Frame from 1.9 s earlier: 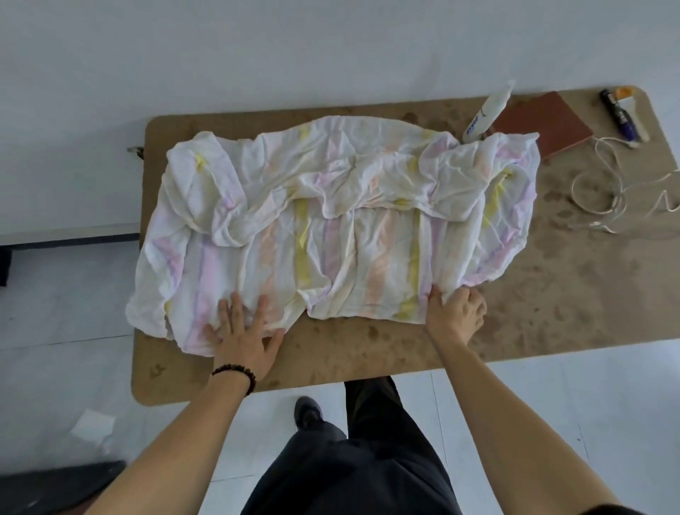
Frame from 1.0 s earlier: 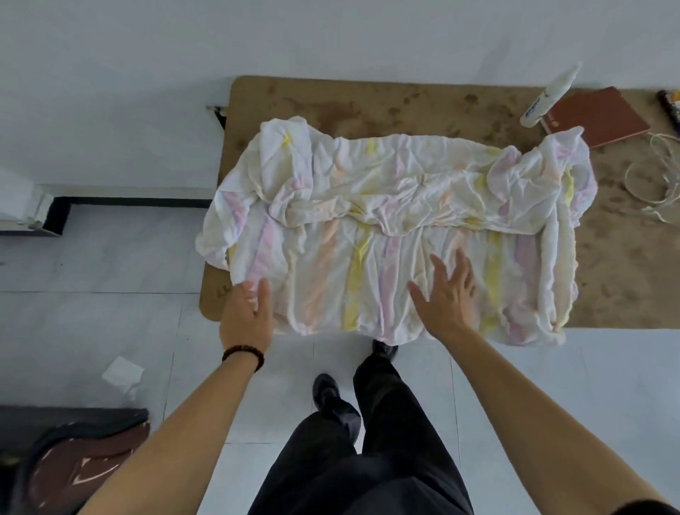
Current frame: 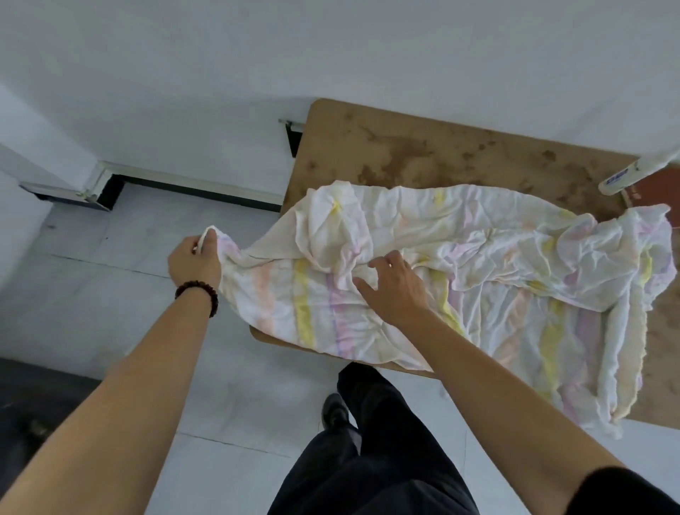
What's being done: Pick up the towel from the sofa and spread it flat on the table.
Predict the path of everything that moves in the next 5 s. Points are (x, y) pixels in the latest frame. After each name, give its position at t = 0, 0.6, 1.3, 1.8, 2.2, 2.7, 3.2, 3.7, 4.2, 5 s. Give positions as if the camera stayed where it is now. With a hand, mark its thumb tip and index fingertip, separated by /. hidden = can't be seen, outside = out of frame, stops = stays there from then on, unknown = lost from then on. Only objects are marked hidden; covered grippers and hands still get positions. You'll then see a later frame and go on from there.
white towel with pastel stripes: (446, 287) (402, 233) (422, 234) (416, 235) (417, 225) (389, 212) (269, 184) (240, 184) (341, 174) (449, 266)
left hand: (209, 230)/(214, 249) (192, 176)/(198, 200) (299, 171)/(294, 169) (270, 157)/(252, 167) (354, 179)/(348, 167) (307, 124)/(314, 125) (253, 63)/(238, 67) (233, 41)/(219, 53) (369, 37)/(375, 23) (383, 164)/(390, 148)
right hand: (358, 277)/(373, 263) (451, 59)/(458, 44) (298, 255)/(296, 244) (324, 268)/(345, 266) (275, 245)/(301, 262) (266, 242)/(264, 255) (163, 327)/(166, 337) (144, 352)/(162, 382) (300, 409)/(301, 421) (425, 342)/(434, 343)

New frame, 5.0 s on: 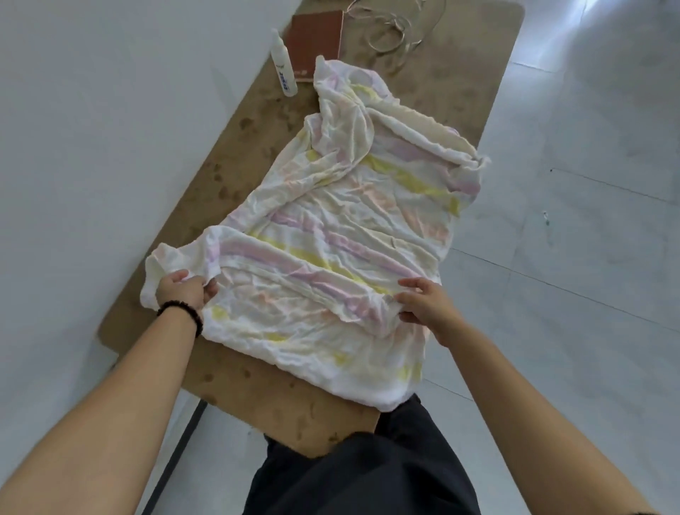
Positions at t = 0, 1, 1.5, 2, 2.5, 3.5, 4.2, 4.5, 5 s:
white towel with pastel stripes: (329, 250) (318, 248) (346, 241) (340, 225) (337, 224) (310, 204) (300, 169) (300, 170) (323, 134)
white spray bottle: (283, 64) (283, 64) (283, 64) (283, 64) (283, 64) (283, 64) (295, 39) (287, 19) (278, 21)
brown notebook: (316, 42) (316, 42) (316, 42) (316, 42) (316, 42) (316, 42) (316, 42) outside (325, 0)
left hand: (205, 284)/(188, 272) (313, 357)/(274, 325) (332, 341)/(282, 323) (283, 204)/(260, 211) (215, 204)/(225, 210) (237, 188)/(194, 199) (309, 81)/(301, 82) (321, 82)/(308, 76) (292, 15)/(288, 12)
right hand: (396, 294)/(398, 284) (374, 382)/(360, 362) (421, 281)/(397, 268) (356, 188)/(340, 182) (291, 173)/(295, 178) (259, 98)/(247, 93) (291, 47)/(296, 39) (286, 27)/(287, 19) (335, 54)/(334, 50)

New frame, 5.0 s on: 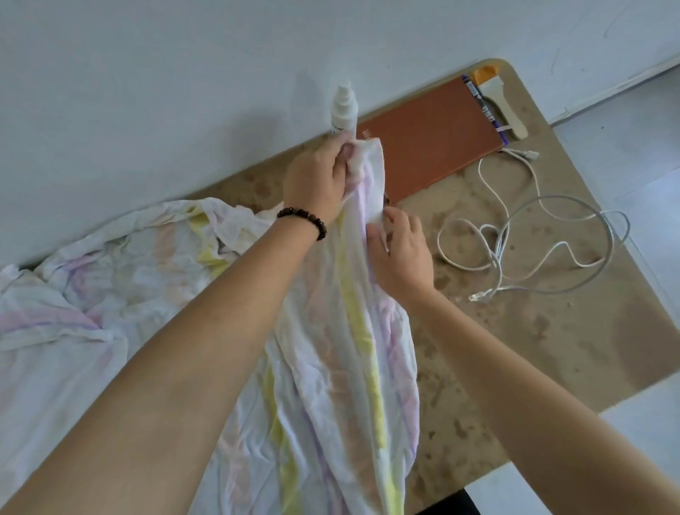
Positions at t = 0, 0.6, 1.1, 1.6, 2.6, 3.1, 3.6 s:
white towel with pastel stripes: (239, 356) (247, 345) (214, 389) (204, 419) (246, 458) (285, 484) (288, 476)
left hand: (344, 147)/(350, 129) (326, 216)/(288, 174) (400, 422)/(363, 387) (370, 509)/(368, 482) outside/(400, 494) outside outside
right hand: (372, 229)/(385, 213) (465, 191)/(470, 174) (381, 241)/(388, 201) (398, 247)/(399, 211) (449, 191)/(437, 156) (462, 210)/(436, 203) (460, 219)/(455, 228)

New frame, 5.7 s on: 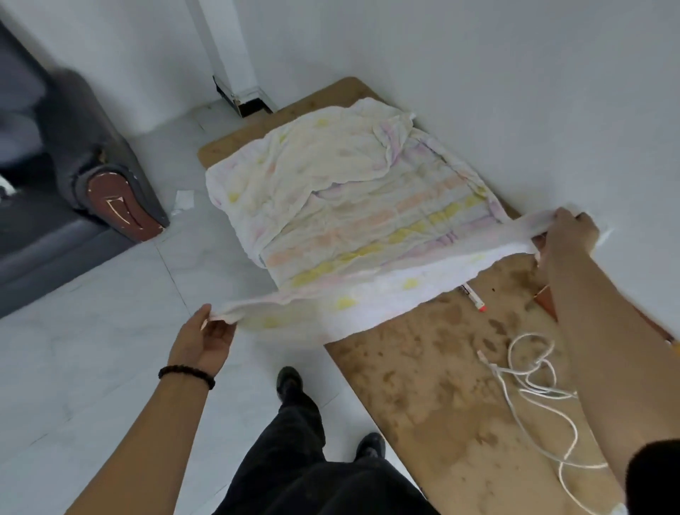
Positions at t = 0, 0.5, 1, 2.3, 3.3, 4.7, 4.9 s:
white towel with pastel stripes: (356, 223) (313, 173) (316, 180) (268, 163) (163, 145) (323, 183) (320, 171)
left hand: (213, 309)/(215, 310) (173, 188)/(174, 187) (200, 151)/(199, 175) (191, 163)/(202, 169) (130, 131)/(136, 132) (323, 152)/(338, 137) (312, 154)/(327, 136)
right hand: (558, 213)/(553, 211) (413, 82)/(415, 77) (328, 107)/(340, 109) (266, 265)/(265, 269) (148, 230)/(169, 238) (355, 196)/(383, 192) (339, 193)/(370, 193)

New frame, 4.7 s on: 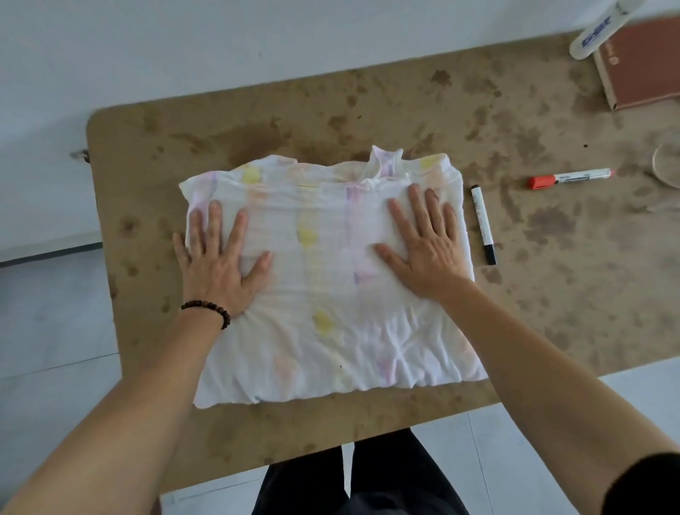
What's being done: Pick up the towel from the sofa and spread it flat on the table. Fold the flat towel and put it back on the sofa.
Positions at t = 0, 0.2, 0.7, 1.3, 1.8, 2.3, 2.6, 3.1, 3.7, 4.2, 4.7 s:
white towel with pastel stripes: (329, 281) (327, 282) (316, 297) (328, 306) (337, 294) (235, 313) (245, 313) (255, 315) outside outside outside
left hand: (267, 255)/(241, 214) (289, 284)/(262, 239) (254, 382)/(238, 329) (389, 420)/(405, 361) (419, 368)/(408, 342) (180, 422)/(177, 404) (152, 397)/(122, 401) (214, 310)/(216, 303) outside outside outside
right hand: (382, 245)/(397, 200) (387, 271)/(408, 224) (398, 373)/(425, 333) (449, 237)/(456, 258) (456, 209)/(452, 209) (168, 192)/(202, 162) (271, 248)/(303, 224) (273, 298)/(280, 280) outside outside outside

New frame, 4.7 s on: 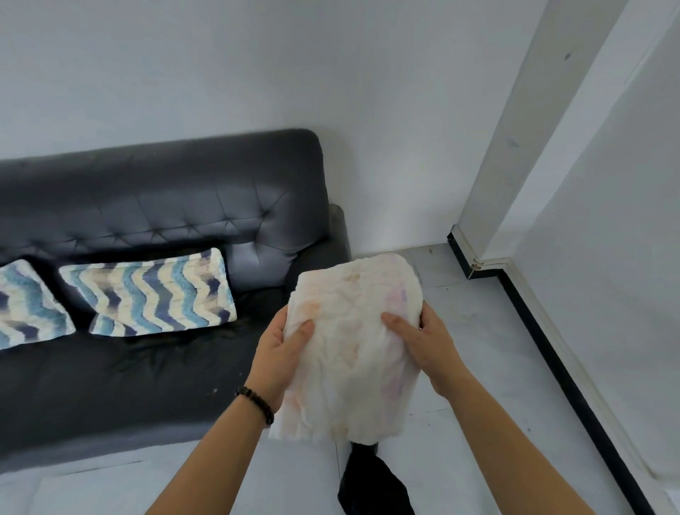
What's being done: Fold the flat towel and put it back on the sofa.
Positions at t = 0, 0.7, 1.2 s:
white towel with pastel stripes: (348, 348) (309, 265) (320, 260)
left hand: (311, 321)/(309, 301) (298, 239)/(300, 239) (303, 270)/(297, 261)
right hand: (384, 312)/(392, 297) (325, 259)/(336, 258) (335, 275)/(349, 266)

